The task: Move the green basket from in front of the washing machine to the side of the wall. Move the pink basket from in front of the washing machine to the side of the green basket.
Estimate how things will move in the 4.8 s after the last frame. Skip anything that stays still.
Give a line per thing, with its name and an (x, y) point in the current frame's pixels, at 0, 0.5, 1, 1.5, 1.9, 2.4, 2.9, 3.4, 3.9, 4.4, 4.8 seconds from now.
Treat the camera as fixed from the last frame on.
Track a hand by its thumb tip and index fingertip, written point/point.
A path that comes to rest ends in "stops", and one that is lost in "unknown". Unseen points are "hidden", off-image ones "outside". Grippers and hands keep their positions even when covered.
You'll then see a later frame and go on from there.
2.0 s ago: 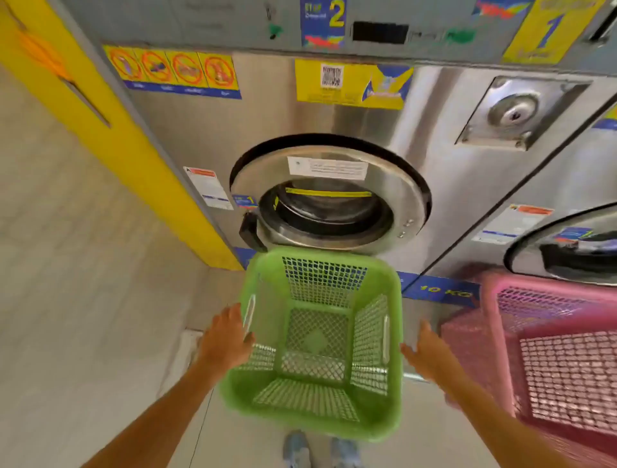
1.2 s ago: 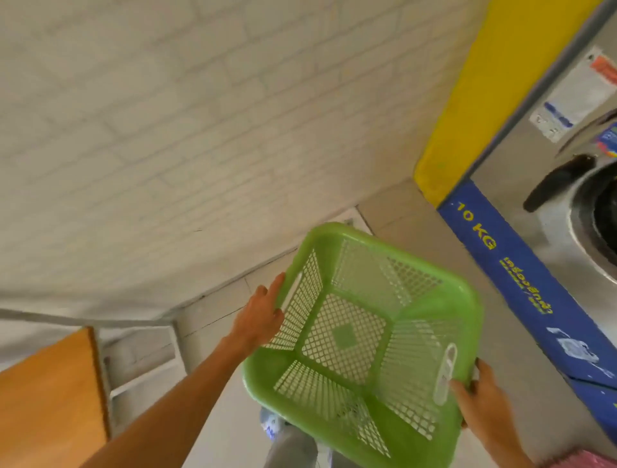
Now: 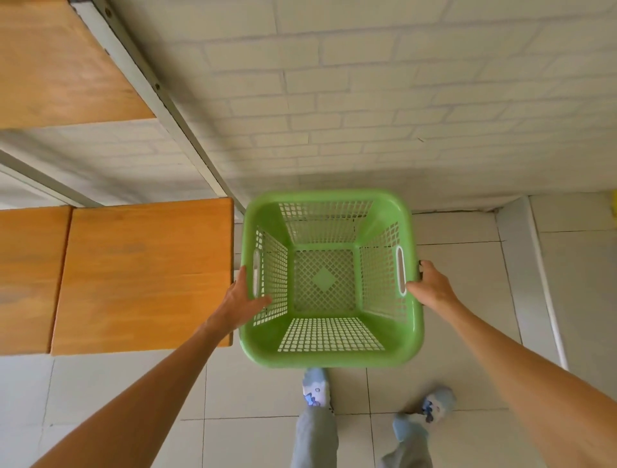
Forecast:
green plastic laundry basket: (330, 280) (319, 265) stops
pink plastic laundry basket: outside outside outside outside outside outside (521, 359) (518, 291) (513, 271) (527, 268) (527, 268)
left hand: (274, 299)/(244, 264) (438, 357)/(369, 265) outside outside outside outside (509, 407)/(485, 365) (505, 309)/(467, 276) (495, 289)/(448, 266) (483, 278)/(427, 247) (320, 294)/(279, 277)
right hand: (411, 290)/(413, 272) outside unknown

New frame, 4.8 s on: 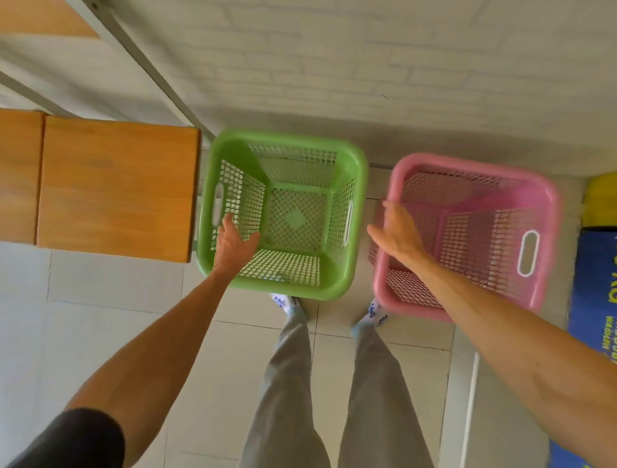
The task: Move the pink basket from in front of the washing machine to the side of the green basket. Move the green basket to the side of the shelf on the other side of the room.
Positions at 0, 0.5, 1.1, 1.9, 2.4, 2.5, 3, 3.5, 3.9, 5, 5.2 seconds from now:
green plastic laundry basket: (284, 214) (284, 210) (277, 253) outside outside outside outside outside outside outside outside
left hand: (263, 233)/(231, 213) (221, 214)/(199, 193) (192, 253)/(169, 220) outside outside outside outside outside outside outside outside
right hand: (368, 229)/(384, 210) (341, 238)/(366, 218) (358, 270)/(381, 230) outside outside outside outside outside outside outside outside

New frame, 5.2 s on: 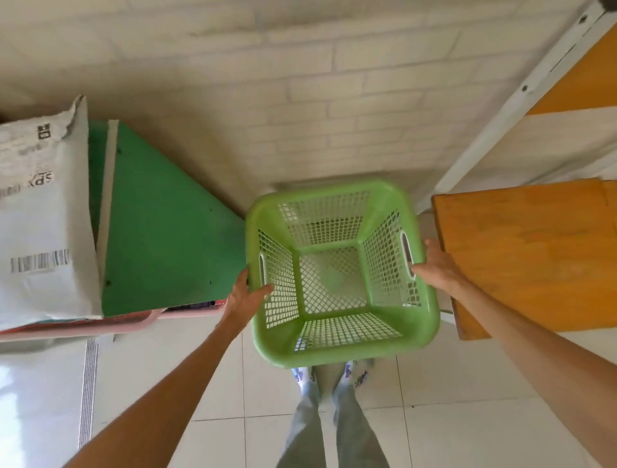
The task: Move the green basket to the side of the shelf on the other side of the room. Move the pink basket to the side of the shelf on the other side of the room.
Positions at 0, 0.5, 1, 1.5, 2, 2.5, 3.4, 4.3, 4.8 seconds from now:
green plastic laundry basket: (339, 274) (336, 267) (364, 264) stops
left hand: (276, 285)/(255, 266) (284, 272)/(256, 254) (384, 263)/(333, 195) unknown
right hand: (417, 274)/(420, 248) (405, 276)/(418, 256) (589, 392)/(591, 346) unknown

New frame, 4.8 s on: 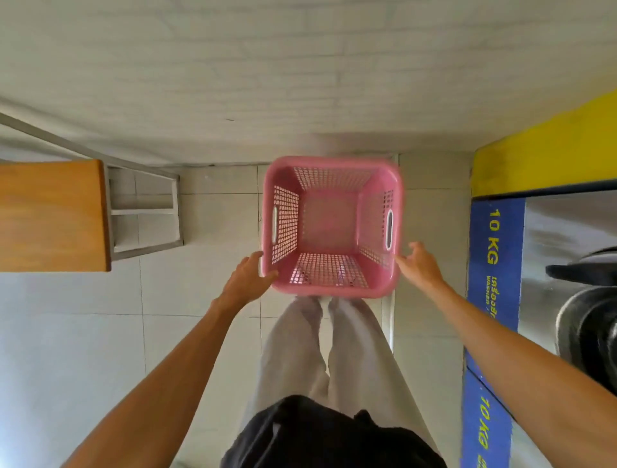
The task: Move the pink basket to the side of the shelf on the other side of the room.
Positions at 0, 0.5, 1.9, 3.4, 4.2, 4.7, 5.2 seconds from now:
pink plastic laundry basket: (331, 227) (336, 222) outside outside outside outside outside
left hand: (279, 272)/(262, 253) (277, 231)/(264, 223) outside outside outside outside outside
right hand: (393, 252)/(406, 252) (380, 247)/(394, 242) outside outside outside outside outside

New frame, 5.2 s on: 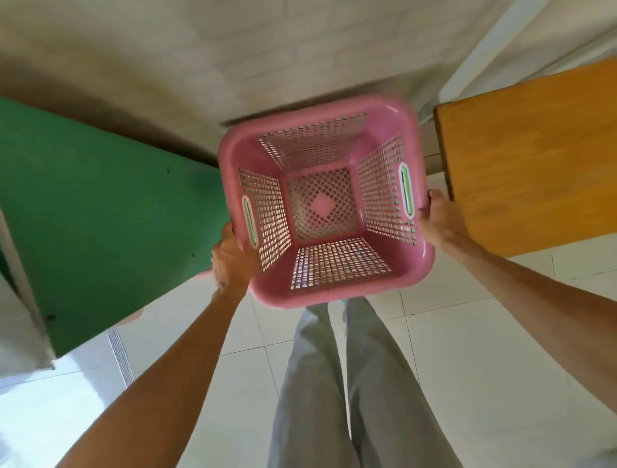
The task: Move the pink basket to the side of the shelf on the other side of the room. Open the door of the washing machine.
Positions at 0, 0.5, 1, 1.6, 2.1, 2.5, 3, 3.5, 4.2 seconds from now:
left hand: (246, 247)/(234, 229) (314, 300)/(286, 261) outside/(588, 226) outside outside unknown
right hand: (418, 207)/(424, 200) (477, 205)/(461, 216) outside outside outside unknown

